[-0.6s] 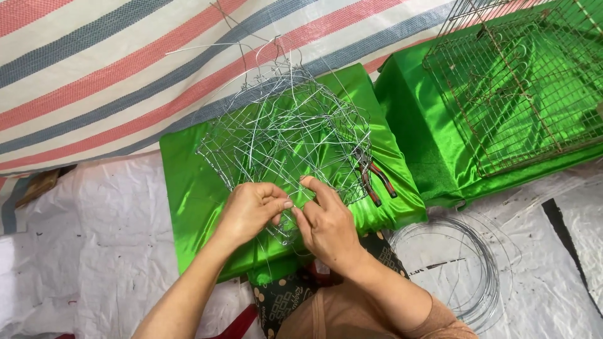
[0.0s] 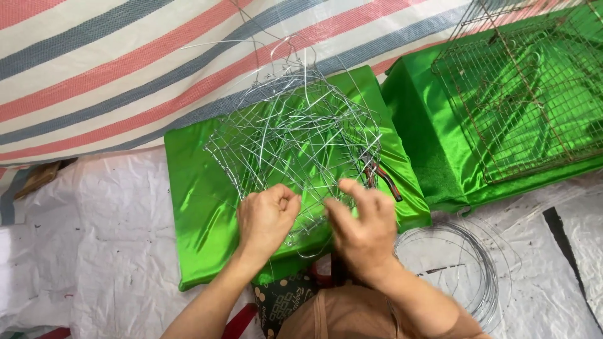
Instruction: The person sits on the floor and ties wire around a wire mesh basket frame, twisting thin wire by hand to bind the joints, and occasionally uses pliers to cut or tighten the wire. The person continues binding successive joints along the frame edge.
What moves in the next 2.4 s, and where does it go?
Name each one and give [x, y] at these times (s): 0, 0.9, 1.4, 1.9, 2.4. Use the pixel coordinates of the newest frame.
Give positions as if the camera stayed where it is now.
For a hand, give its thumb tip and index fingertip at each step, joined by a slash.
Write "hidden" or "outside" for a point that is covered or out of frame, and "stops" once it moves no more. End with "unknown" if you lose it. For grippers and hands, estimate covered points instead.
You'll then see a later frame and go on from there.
thin binding wire: [298, 196] [293, 194] [280, 180] [282, 185] [287, 180]
left hand: [291, 195]/[294, 204] [281, 200]/[288, 198] [272, 189]/[279, 177] [279, 190]/[284, 187] [277, 186]/[287, 176]
right hand: [322, 202]/[325, 196] [309, 163]/[314, 160] [304, 163]/[309, 163] [285, 192]/[298, 185] [294, 195]/[300, 188]

